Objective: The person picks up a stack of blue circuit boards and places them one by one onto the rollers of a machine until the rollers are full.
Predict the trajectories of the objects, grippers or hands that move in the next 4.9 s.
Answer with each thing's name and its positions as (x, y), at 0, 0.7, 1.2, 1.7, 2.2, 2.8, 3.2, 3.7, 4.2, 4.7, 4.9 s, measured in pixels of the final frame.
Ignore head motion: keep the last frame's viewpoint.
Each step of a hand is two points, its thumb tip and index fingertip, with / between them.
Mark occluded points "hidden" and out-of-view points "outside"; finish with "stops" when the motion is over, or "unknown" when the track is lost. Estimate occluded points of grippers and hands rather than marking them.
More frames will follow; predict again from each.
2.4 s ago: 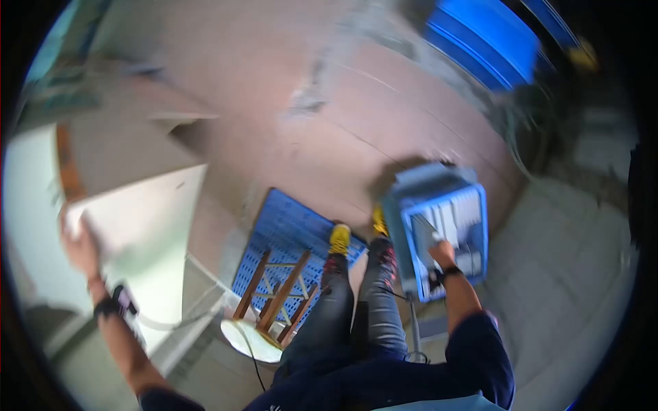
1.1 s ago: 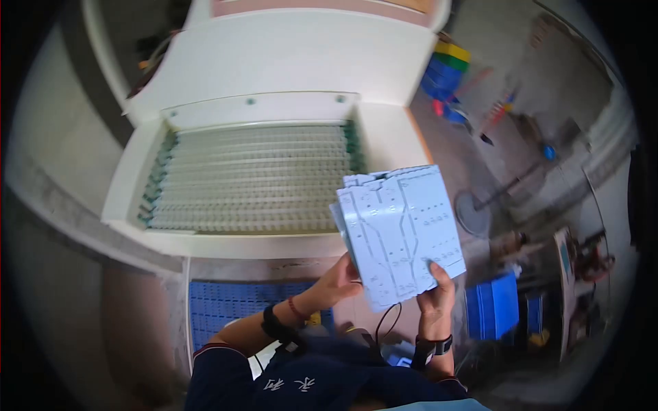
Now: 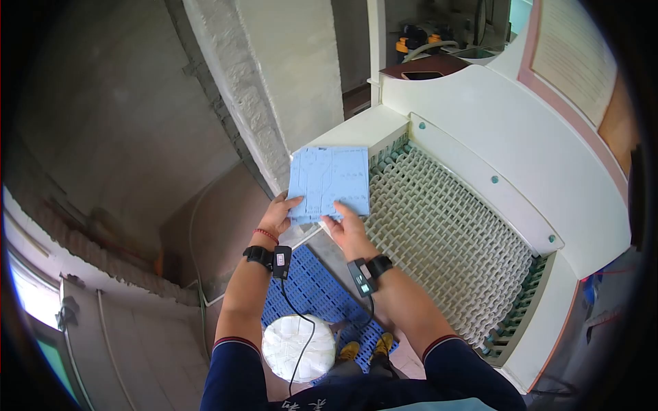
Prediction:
stack of blue circuit boards: (329, 184) (329, 167) (332, 162) (336, 167) (336, 167) (334, 159) (333, 157) (326, 163) stops
blue circuit board: hidden hidden hidden hidden hidden hidden hidden (355, 204) (374, 252) (386, 250) (385, 231)
blue circuit board: hidden hidden hidden hidden hidden hidden hidden hidden hidden (397, 272) (430, 287)
left hand: (301, 196)/(302, 191) (291, 182)/(287, 175) (283, 171)/(274, 165) (302, 193)/(280, 191) (260, 184)/(244, 175) (291, 164)/(281, 151) (301, 172)/(291, 154) (314, 223)/(306, 200) (334, 248)/(344, 255) (346, 237)/(352, 245) (341, 227)/(347, 233)
right hand: (335, 203)/(338, 199) (380, 251)/(373, 251) (426, 311)/(418, 312) (460, 369)/(454, 369) outside/(494, 410) (442, 323)/(437, 322) (356, 199)/(358, 201) (379, 248)/(376, 247) (397, 294)/(392, 293) (410, 309)/(409, 307) (442, 339)/(439, 338)

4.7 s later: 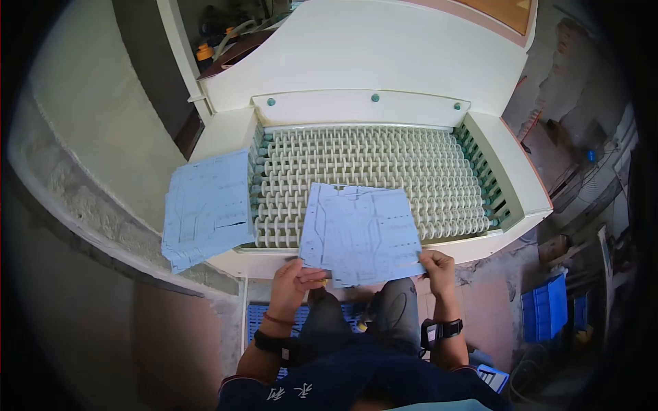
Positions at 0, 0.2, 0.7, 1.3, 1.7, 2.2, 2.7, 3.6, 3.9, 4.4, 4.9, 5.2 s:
blue circuit board: (353, 232) (328, 217) (327, 208) (320, 138) stops
blue circuit board: (396, 236) (428, 220) (430, 206) (399, 140) stops
blue circuit board: hidden hidden hidden hidden hidden hidden hidden (306, 210) (382, 231) (342, 228) (330, 212) (334, 206)
left hand: (297, 261)/(309, 262) (281, 256)/(292, 256) (330, 267)/(320, 241) (335, 264)/(319, 225) (172, 246)/(148, 244) (190, 249)/(164, 247) (214, 254)/(186, 249) (245, 293)/(247, 281) (309, 285)/(327, 281) (293, 273)/(308, 270) (276, 255)/(287, 254) (268, 254)/(279, 256)
right hand: (419, 256)/(415, 257) (464, 248)/(459, 250) (432, 247)/(445, 227) (426, 230)/(435, 214) (308, 243)/(308, 235) (250, 204)/(258, 208) (285, 207)/(292, 205) (385, 226)/(377, 228) (440, 260)/(434, 262) (388, 256)/(383, 256) (469, 242)/(464, 247) (478, 235)/(477, 235)

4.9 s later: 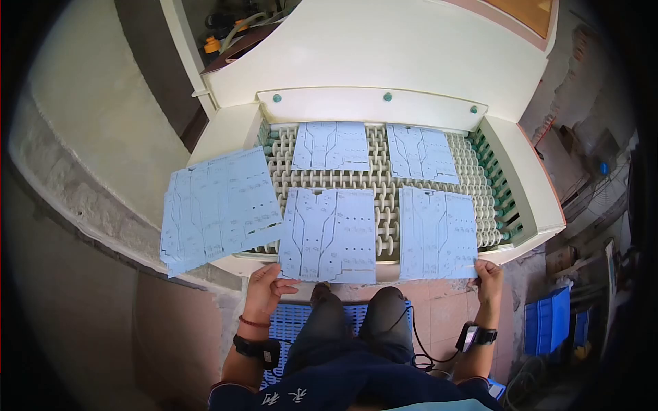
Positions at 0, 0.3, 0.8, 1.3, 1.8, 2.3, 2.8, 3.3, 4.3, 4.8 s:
blue circuit board: (328, 235) (327, 229) (324, 145) stops
blue circuit board: (438, 233) (445, 225) (438, 213) (411, 155) stops
blue circuit board: hidden hidden hidden (196, 229) (214, 237) (395, 264) (354, 285) (333, 274) (322, 256) (334, 249)
blue circuit board: hidden hidden hidden hidden hidden hidden hidden hidden (399, 253) (448, 241)
left hand: (274, 266)/(286, 265) (267, 264)/(278, 267) (186, 288)/(182, 281) (195, 296)/(175, 287) (204, 304)/(195, 297) (288, 298)/(301, 293) (304, 315)/(322, 311) (301, 313)/(317, 309) (281, 295)/(297, 294) (276, 282)/(293, 282)
right hand: (478, 261)/(473, 265) (488, 253)/(487, 252) (480, 252)/(473, 247) (308, 213)/(303, 214) (336, 229)/(329, 233) (449, 294)/(442, 298) (407, 293)/(402, 296) (398, 294)/(389, 294) (442, 279)/(438, 283) (487, 265)/(481, 268)

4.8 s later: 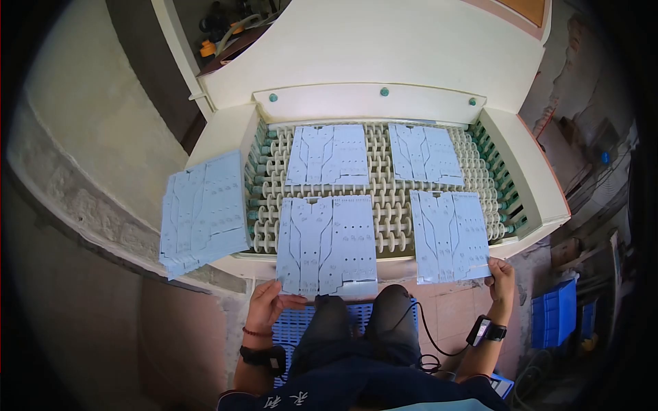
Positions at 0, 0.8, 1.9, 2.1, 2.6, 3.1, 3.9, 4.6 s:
stack of blue circuit boards: (204, 213) (204, 213) (206, 199) stops
blue circuit board: (327, 245) (316, 164) stops
blue circuit board: (450, 235) (415, 149) stops
blue circuit board: hidden hidden hidden hidden hidden (264, 319) (341, 307) (336, 285)
left hand: (276, 282)/(293, 282) (165, 286)/(153, 278) (160, 236)/(153, 232) (164, 236)/(153, 232) (177, 248)/(161, 243) (268, 319)/(294, 311) (293, 317)/(307, 309) (289, 306)/(304, 303)
right hand: (492, 260)/(485, 262) (446, 270)/(445, 271) (225, 228)/(238, 215) (238, 215)/(249, 215) (252, 215)/(255, 223) (393, 294)/(391, 293) (390, 308)/(390, 306) (394, 293)/(391, 294)

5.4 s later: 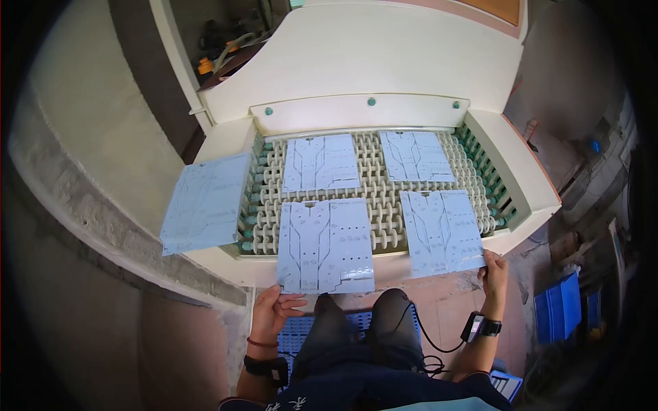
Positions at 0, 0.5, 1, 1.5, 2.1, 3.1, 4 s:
blue circuit board: (325, 246) (328, 158) stops
blue circuit board: (442, 232) (420, 153) stops
blue circuit board: hidden hidden hidden hidden (249, 225) (311, 254) (317, 262)
left hand: (274, 286)/(289, 284) (191, 289)/(192, 280) (167, 243)/(157, 243) (176, 249)/(160, 245) (222, 297)/(211, 279) (277, 309)/(290, 302) (279, 308)/(292, 304)
right hand: (488, 252)/(481, 258) (513, 256)/(510, 250) (347, 291)/(347, 292) (246, 215)/(253, 216) (317, 241)/(316, 245) (368, 289)/(369, 289) (366, 296)/(365, 299)

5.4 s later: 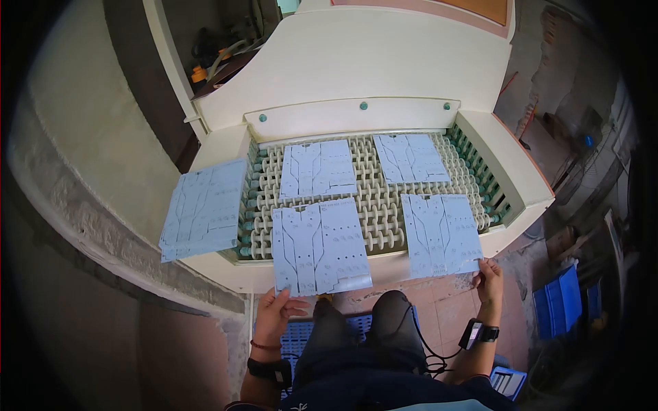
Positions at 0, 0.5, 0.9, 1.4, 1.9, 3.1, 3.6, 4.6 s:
stack of blue circuit boards: (204, 210) (204, 210) (204, 210) (204, 210) (204, 210) (204, 210) (200, 212) (165, 231)
blue circuit board: (321, 247) (335, 229) stops
blue circuit board: (441, 235) (443, 214) stops
left hand: (285, 291)/(294, 286) (260, 301)/(272, 299) (266, 303)/(274, 299) (273, 303)/(282, 302) (273, 305)/(282, 303) (158, 265)/(144, 260) (172, 246)/(158, 248) (217, 288)/(202, 277)
right hand: (483, 260)/(477, 264) (567, 273)/(550, 274) unknown

